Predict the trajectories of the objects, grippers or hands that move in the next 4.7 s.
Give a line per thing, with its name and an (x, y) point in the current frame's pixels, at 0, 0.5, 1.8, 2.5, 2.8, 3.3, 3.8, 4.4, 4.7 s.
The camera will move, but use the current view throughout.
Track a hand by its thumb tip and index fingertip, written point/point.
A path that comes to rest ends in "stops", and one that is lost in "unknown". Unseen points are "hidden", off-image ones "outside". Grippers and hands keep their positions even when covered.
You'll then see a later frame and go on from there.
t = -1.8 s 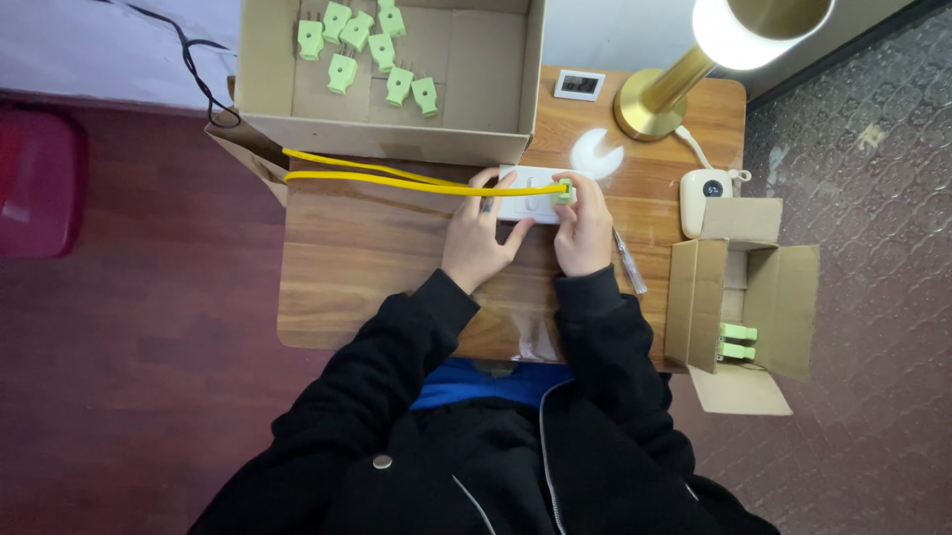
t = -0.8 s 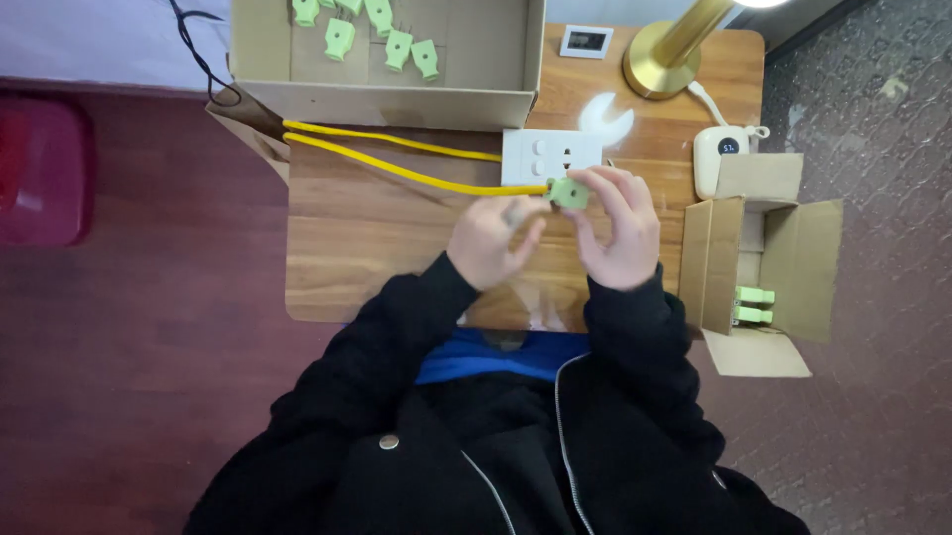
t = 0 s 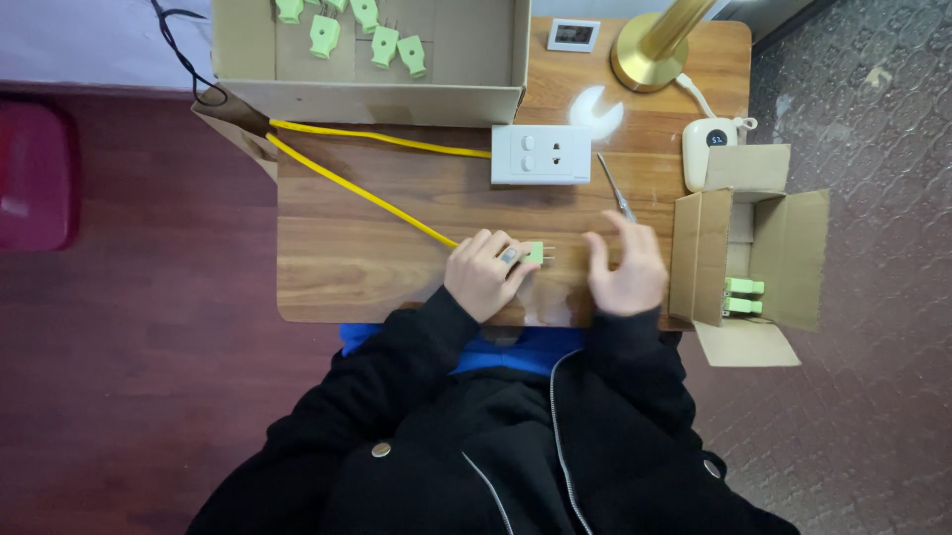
clear-handled screwdriver: (620, 202) (630, 209) (561, 232) (549, 248) (551, 247) (558, 249) (557, 244) (548, 243) (550, 251)
right hand: (589, 235)/(603, 213) (627, 224)/(645, 227) (543, 229)/(561, 231) (533, 258)/(543, 235) (538, 250)/(545, 242) (529, 261)/(553, 245) (531, 266)/(557, 237) (537, 262)/(547, 226) (533, 258)/(550, 247)

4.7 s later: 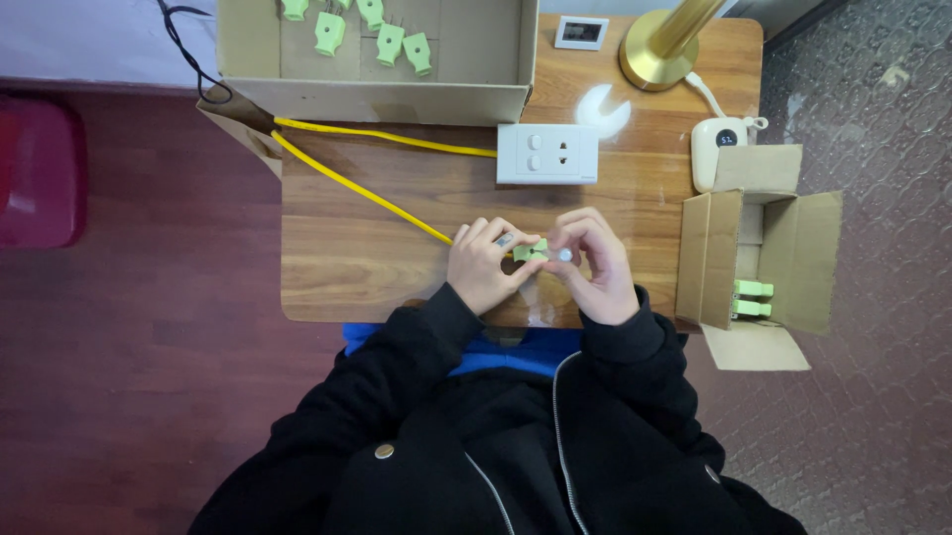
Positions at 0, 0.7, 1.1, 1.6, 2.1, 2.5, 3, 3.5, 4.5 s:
right hand: (538, 259)/(556, 247) (547, 257)/(558, 245) (558, 258)/(540, 230) (545, 250)/(545, 241) (540, 273)/(561, 254) (577, 250)/(536, 241) (544, 261)/(547, 248) (534, 268)/(557, 247) (532, 258)/(544, 248)

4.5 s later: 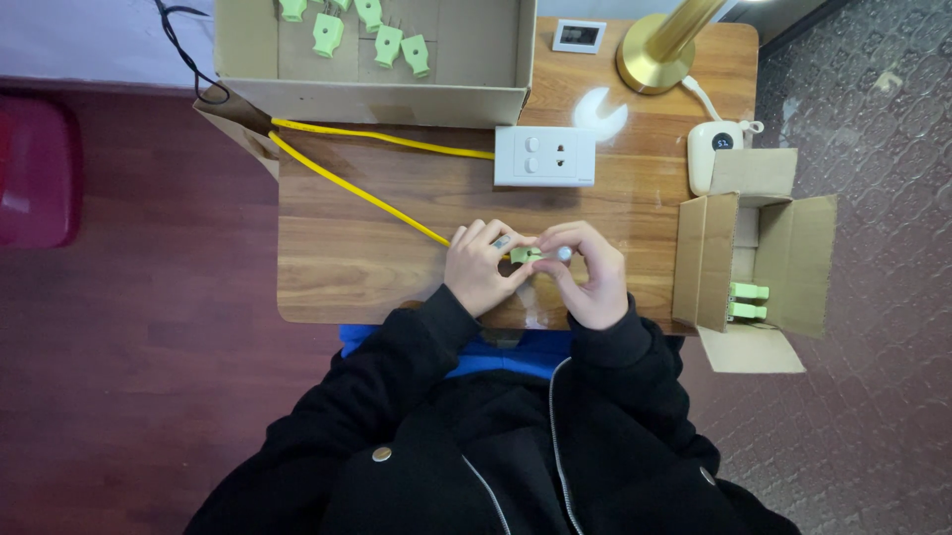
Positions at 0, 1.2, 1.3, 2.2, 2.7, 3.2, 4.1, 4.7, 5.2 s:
green plug body: (525, 256) (528, 253) (528, 252) (535, 249) (542, 246) (534, 262) stops
green plug cover: hidden hidden hidden hidden hidden hidden (545, 241) (551, 232) (570, 224)
clear-handled screwdriver: (556, 254) (650, 231) (638, 215) (630, 207) stops
left hand: (533, 267)/(532, 246) (539, 265)/(533, 244) (541, 264)/(533, 243) (534, 261)/(529, 236) (544, 258)/(534, 230) (531, 273)/(533, 246) (510, 255)/(500, 258) stops
right hand: (529, 260)/(542, 250) (645, 232)/(656, 228) (639, 228)/(646, 228) (579, 248)/(574, 240) (566, 245)/(562, 238) (536, 270)/(538, 247) (546, 257)/(552, 228) (564, 240)/(553, 226) (575, 233)/(569, 221)

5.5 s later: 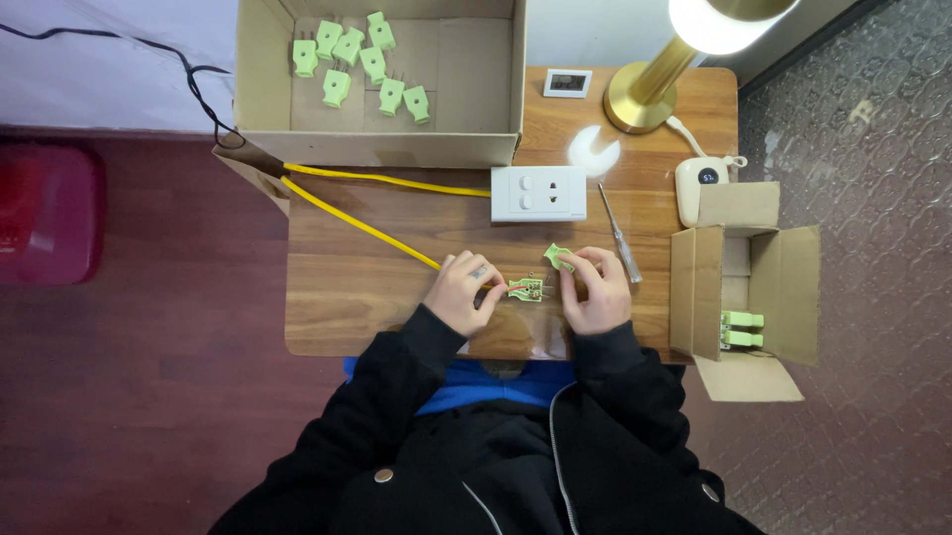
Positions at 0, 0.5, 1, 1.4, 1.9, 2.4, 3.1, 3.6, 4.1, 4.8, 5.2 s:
small metal plug prong: hidden hidden (539, 285) (541, 283) (540, 284) (556, 270) stops
small metal plug prong: hidden hidden (540, 296) (541, 294) (540, 294) (541, 294) (540, 294) (539, 293) (562, 277) hidden hidden
left hand: (505, 287)/(496, 289) (506, 287)/(497, 289) (505, 288)/(497, 290) (506, 287)/(495, 289) (506, 287)/(497, 290) (505, 287)/(495, 290) (506, 287)/(495, 289) (505, 288)/(495, 290) (506, 286)/(495, 289) (491, 296)/(496, 290) (490, 264)/(502, 252)
right hand: (566, 266)/(561, 256) (574, 261)/(567, 256) (548, 285)/(548, 285) (555, 281)/(554, 281) (548, 285)/(549, 287) (564, 278)/(563, 277) (563, 280)/(559, 280) (547, 298)/(547, 293) (566, 281)/(566, 281) (536, 297)/(539, 275) (536, 299)/(541, 276)

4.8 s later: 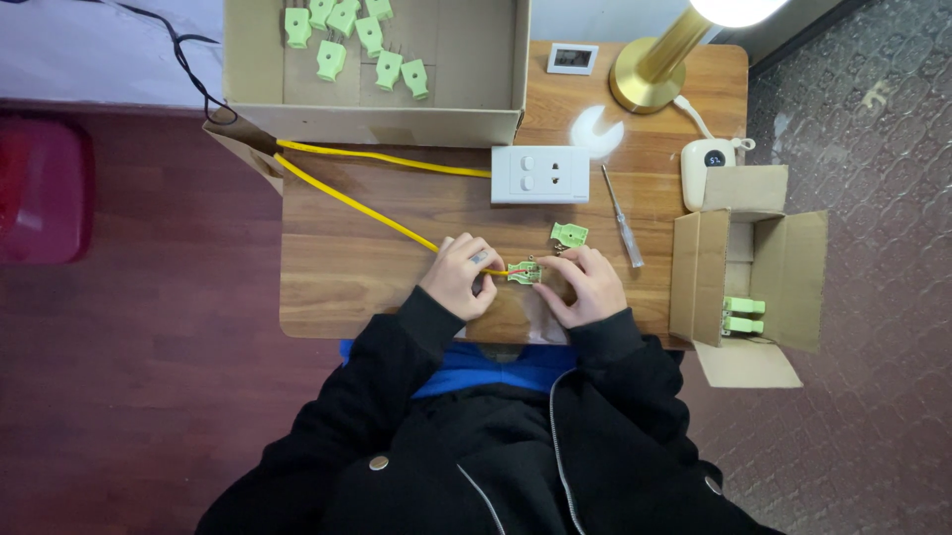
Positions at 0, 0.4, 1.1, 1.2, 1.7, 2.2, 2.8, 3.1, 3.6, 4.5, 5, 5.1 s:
yellow cable: (388, 223) (392, 216) (399, 204) stops
small metal plug prong: (558, 247) (558, 247) (558, 247) (558, 247) (558, 247) (558, 247) (558, 247) (558, 247) (558, 247) (556, 255) (540, 265) (539, 265)
small metal plug prong: hidden hidden hidden hidden (562, 257) (556, 260) (540, 275) stops
left hand: (490, 280)/(496, 273) (490, 247)/(503, 234) (512, 227)/(524, 215) (509, 225)/(519, 216) (512, 283)/(512, 262) (526, 285)/(521, 259) stops
right hand: (537, 281)/(540, 259) (536, 283)/(541, 260) (536, 283)/(540, 261) (537, 284)/(540, 261) (566, 265)/(568, 260) (566, 265)/(570, 267) (543, 275)/(545, 272) (544, 276)/(541, 273) (549, 271)/(542, 261) (564, 258)/(566, 259) (545, 264)/(549, 264) (545, 264)/(549, 265)

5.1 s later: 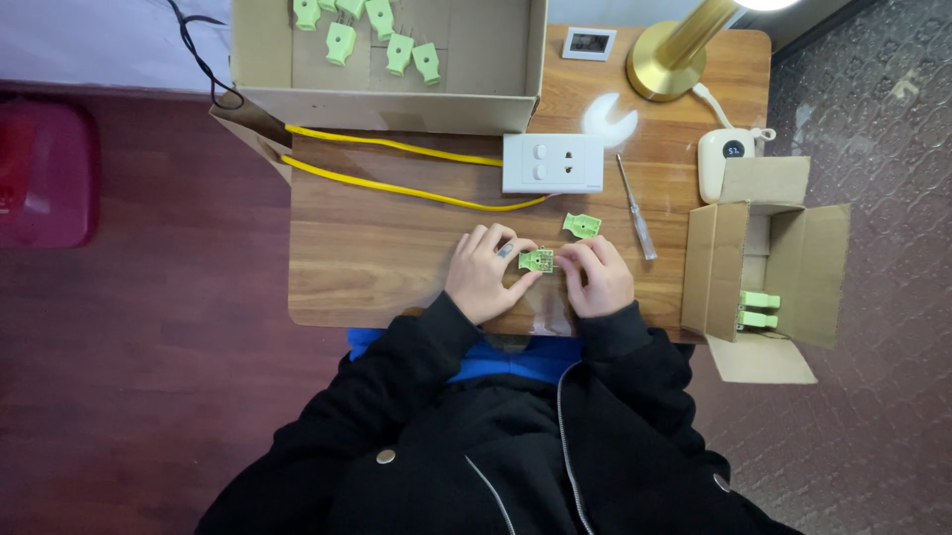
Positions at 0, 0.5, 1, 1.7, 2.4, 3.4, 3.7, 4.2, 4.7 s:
green plug cover: (582, 226) (582, 226) (578, 225) (584, 239) (563, 251) (540, 261) (538, 261) hidden hidden
left hand: (538, 276)/(533, 249) (536, 277)/(532, 250) (538, 275)/(534, 250) (538, 275)/(533, 250) (534, 279)/(537, 245) (518, 279)/(536, 241) (522, 281)/(534, 246) (534, 272)/(534, 264) (531, 278)/(528, 273)
right hand: (558, 255)/(562, 256) (548, 264)/(550, 257) (578, 239)/(583, 217) (590, 245)/(593, 229) (562, 264)/(570, 237) (545, 272)/(543, 248) (543, 274)/(541, 252) (548, 278)/(549, 264) (544, 281)/(549, 261)

